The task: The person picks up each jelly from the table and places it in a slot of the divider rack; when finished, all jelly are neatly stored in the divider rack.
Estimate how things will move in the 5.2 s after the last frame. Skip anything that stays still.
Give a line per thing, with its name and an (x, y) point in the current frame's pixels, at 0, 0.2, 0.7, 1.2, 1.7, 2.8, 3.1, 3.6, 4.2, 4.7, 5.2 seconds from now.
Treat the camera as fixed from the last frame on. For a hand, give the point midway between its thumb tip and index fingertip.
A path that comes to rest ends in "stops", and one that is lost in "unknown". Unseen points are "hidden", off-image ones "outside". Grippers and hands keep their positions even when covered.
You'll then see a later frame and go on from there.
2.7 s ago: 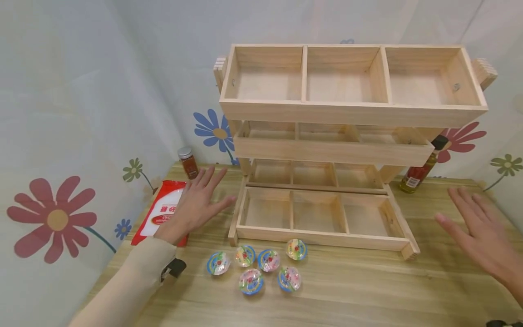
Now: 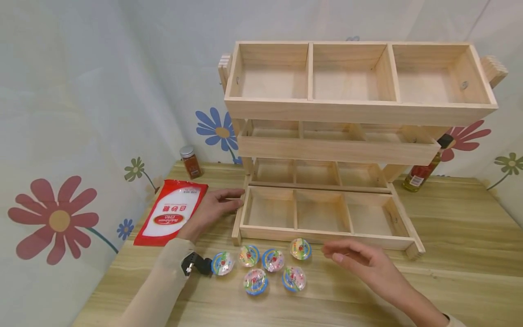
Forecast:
pink jelly cup: (294, 279) (294, 279) (294, 279) (294, 279) (294, 279) (294, 280) (293, 279) (293, 279) (291, 263) (281, 236) (271, 211)
right hand: (323, 249) (319, 251) (304, 260) (294, 264) (294, 266) (288, 276) (287, 276) (286, 276) (285, 261) (275, 234) (265, 212)

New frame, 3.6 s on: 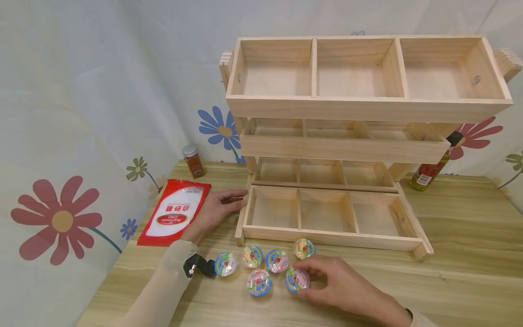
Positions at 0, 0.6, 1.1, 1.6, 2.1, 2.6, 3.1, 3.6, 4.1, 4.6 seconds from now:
pink jelly cup: (297, 281) (295, 265) (284, 236) (274, 211) (269, 199) (264, 198) (261, 196) stops
right hand: (290, 277) (288, 263) (278, 234) (268, 212) (264, 199) (259, 197) (255, 196) stops

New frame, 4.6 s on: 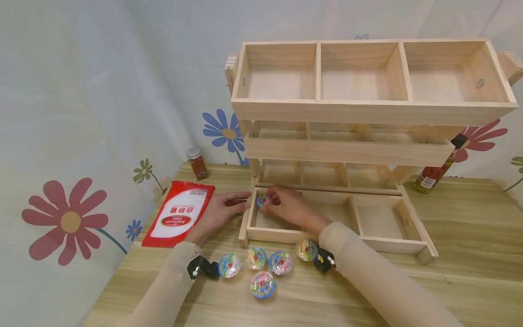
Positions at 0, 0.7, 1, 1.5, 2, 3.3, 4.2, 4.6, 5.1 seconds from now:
right hand: (258, 200) (272, 199) (276, 204) (286, 217) (296, 228) (299, 245) (299, 251) (298, 253) (297, 256)

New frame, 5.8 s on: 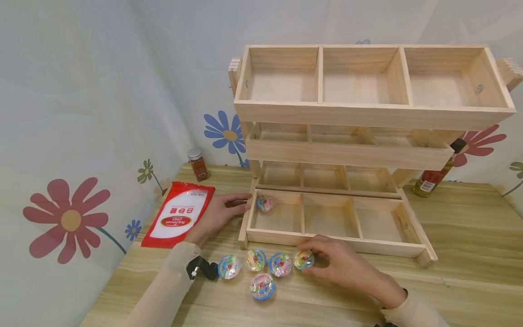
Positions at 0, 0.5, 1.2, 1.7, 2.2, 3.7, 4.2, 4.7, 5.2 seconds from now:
yellow jelly cup: (304, 260) (302, 250) (280, 226) (271, 216) (267, 213) (265, 217) stops
right hand: (294, 258) (292, 250) (274, 226) (263, 216) (258, 212) (258, 216) stops

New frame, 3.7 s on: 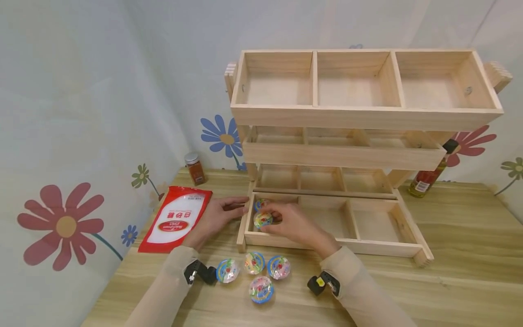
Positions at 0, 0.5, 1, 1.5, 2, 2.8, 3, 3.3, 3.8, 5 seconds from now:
right hand: (255, 219) (255, 221) (256, 221) (256, 222) (255, 221) (257, 218) (263, 215) (268, 221) (270, 242) (268, 266)

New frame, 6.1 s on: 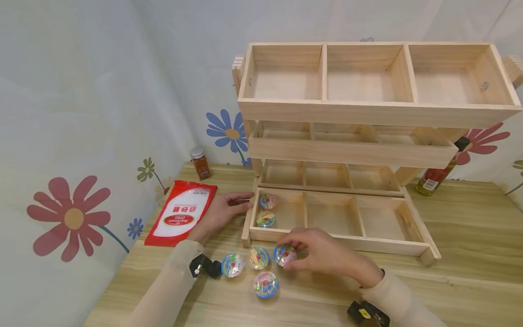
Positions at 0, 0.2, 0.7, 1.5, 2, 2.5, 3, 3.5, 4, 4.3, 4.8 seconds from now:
pink jelly cup: (284, 255) (288, 247) (305, 221) (319, 203) (318, 203) stops
right hand: (275, 254) (279, 247) (296, 222) (309, 203) (310, 202) (307, 202) (307, 201) (307, 202) (314, 202) (311, 205) (293, 225)

